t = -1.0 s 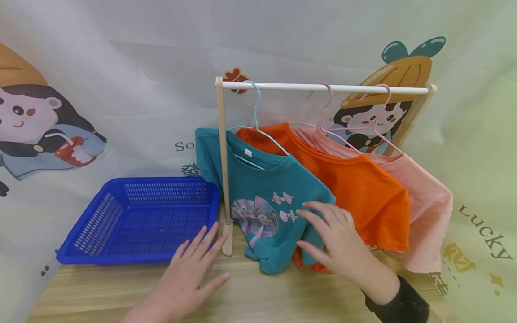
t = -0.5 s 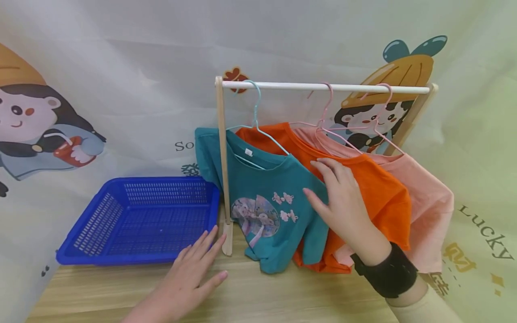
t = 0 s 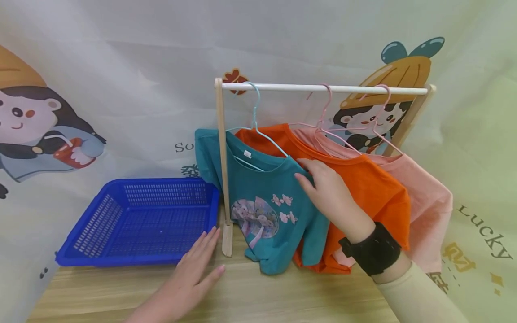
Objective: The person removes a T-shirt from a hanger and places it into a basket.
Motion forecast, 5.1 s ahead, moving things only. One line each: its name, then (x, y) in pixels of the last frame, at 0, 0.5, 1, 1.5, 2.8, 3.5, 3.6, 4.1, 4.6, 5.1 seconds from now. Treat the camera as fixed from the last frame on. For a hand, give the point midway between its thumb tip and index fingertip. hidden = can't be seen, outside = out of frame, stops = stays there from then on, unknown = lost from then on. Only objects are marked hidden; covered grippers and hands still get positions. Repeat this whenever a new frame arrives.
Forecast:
teal T-shirt: (266, 198) (266, 199) (270, 193) (280, 195) (310, 214) (318, 233) (317, 235) (309, 240) (291, 242) (288, 249)
light blue wire hanger: (255, 128) (257, 129) (265, 121) (286, 121) (324, 149) (320, 182) (314, 186) (306, 196) (292, 173) (299, 181)
right hand: (288, 167) (290, 167) (300, 162) (316, 167) (361, 199) (370, 212) (367, 212) (361, 207) (342, 200) (304, 184)

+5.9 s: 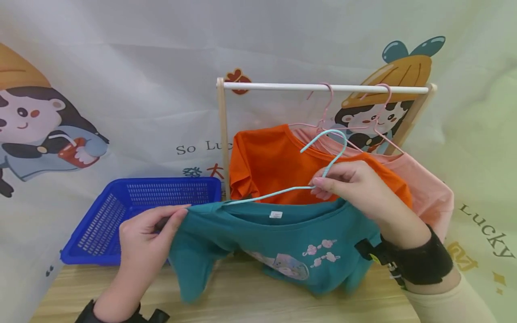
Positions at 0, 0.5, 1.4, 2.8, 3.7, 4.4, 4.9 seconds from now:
teal T-shirt: (275, 245) (267, 235) (279, 260) (289, 268) (286, 280) stops
light blue wire hanger: (319, 184) (328, 167) (315, 179) (277, 192) (255, 174) (267, 181) (292, 152)
left hand: (185, 206) (177, 204) (200, 217) (200, 204) (183, 201) (197, 201) (183, 195)
right hand: (305, 181) (326, 169) (312, 177) (325, 226) unknown

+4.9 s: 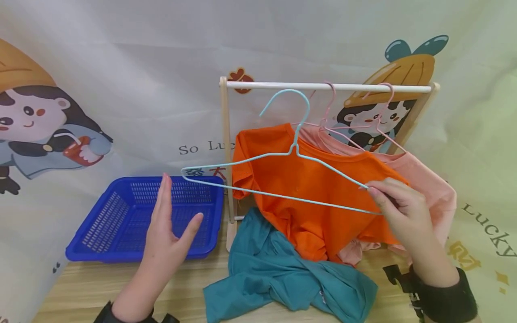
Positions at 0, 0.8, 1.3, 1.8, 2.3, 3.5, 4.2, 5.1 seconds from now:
teal T-shirt: (287, 278) (287, 278) (287, 278) (287, 278) (287, 278) (296, 282) (255, 241) (158, 182)
light blue wire hanger: (295, 151) (320, 122) (313, 120) (273, 122) (265, 127) stops
left hand: (186, 193) (234, 229) (249, 242) (266, 259) (273, 258) (270, 270) (231, 220) (136, 165)
right hand: (354, 189) (375, 167) (363, 161) (317, 156) (305, 163) (331, 164) (343, 157) (349, 153)

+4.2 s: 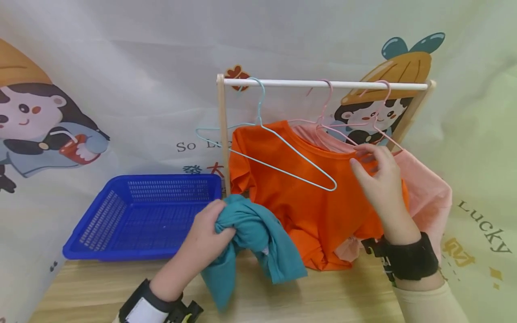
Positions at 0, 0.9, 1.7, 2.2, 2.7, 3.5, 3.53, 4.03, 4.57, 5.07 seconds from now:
teal T-shirt: (252, 238) (153, 180) (172, 215) (177, 221) (154, 224) stops
orange T-shirt: (315, 197) (315, 197) (315, 197) (315, 197) (319, 195) (327, 207) (328, 209) (338, 226) (344, 241) (334, 238)
pink wire hanger: (320, 123) (320, 123) (320, 123) (320, 123) (335, 117) (353, 143) (353, 146) (353, 178) (364, 202) (362, 200)
left hand: (229, 218) (133, 163) (157, 196) (178, 209) (188, 183) unknown
right hand: (340, 155) (346, 150) (343, 152) (345, 152) (356, 148) (375, 176) (375, 179) (378, 204) (393, 226) (389, 222)

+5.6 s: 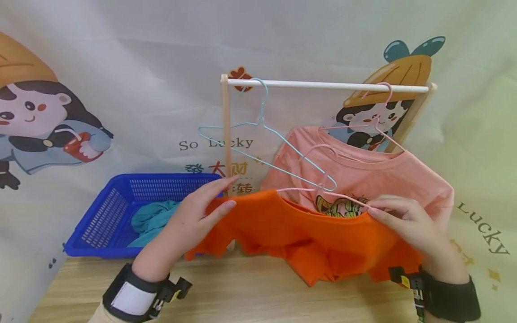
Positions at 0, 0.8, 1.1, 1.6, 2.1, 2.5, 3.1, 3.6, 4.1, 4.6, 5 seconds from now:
orange T-shirt: (303, 233) (283, 246) (281, 251) (278, 247) (278, 242) (278, 239) (277, 246) (278, 246) (277, 246) (281, 247) (282, 255)
pink wire hanger: (320, 189) (294, 194) (303, 201) (307, 198) (323, 190) (333, 187) (331, 192) (332, 191) (332, 192) (336, 193) (327, 192)
left hand: (233, 189) (238, 203) (246, 210) (235, 208) (215, 207) (206, 210) (206, 225) (205, 224) (204, 227) (208, 233) (221, 234)
right hand: (353, 208) (322, 203) (301, 204) (294, 199) (311, 191) (322, 186) (320, 191) (321, 190) (321, 191) (325, 190) (318, 191)

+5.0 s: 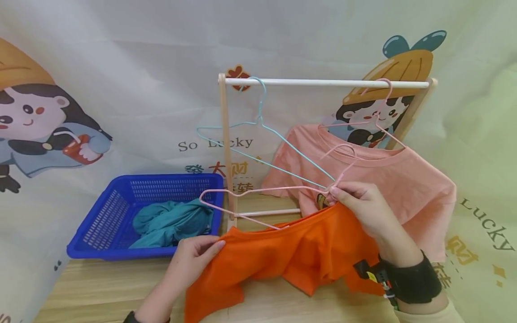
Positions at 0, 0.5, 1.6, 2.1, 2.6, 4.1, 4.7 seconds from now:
orange T-shirt: (283, 254) (286, 260) (291, 260) (295, 258) (298, 259) (292, 279) (292, 279)
pink wire hanger: (327, 191) (311, 199) (283, 190) (263, 183) (249, 176) (280, 173) (383, 96)
left hand: (221, 234) (215, 190) (221, 205) (202, 199) (187, 195) (197, 185) (191, 193)
right hand: (318, 190) (302, 196) (325, 210) (330, 212) (332, 211) (334, 191) (423, 151)

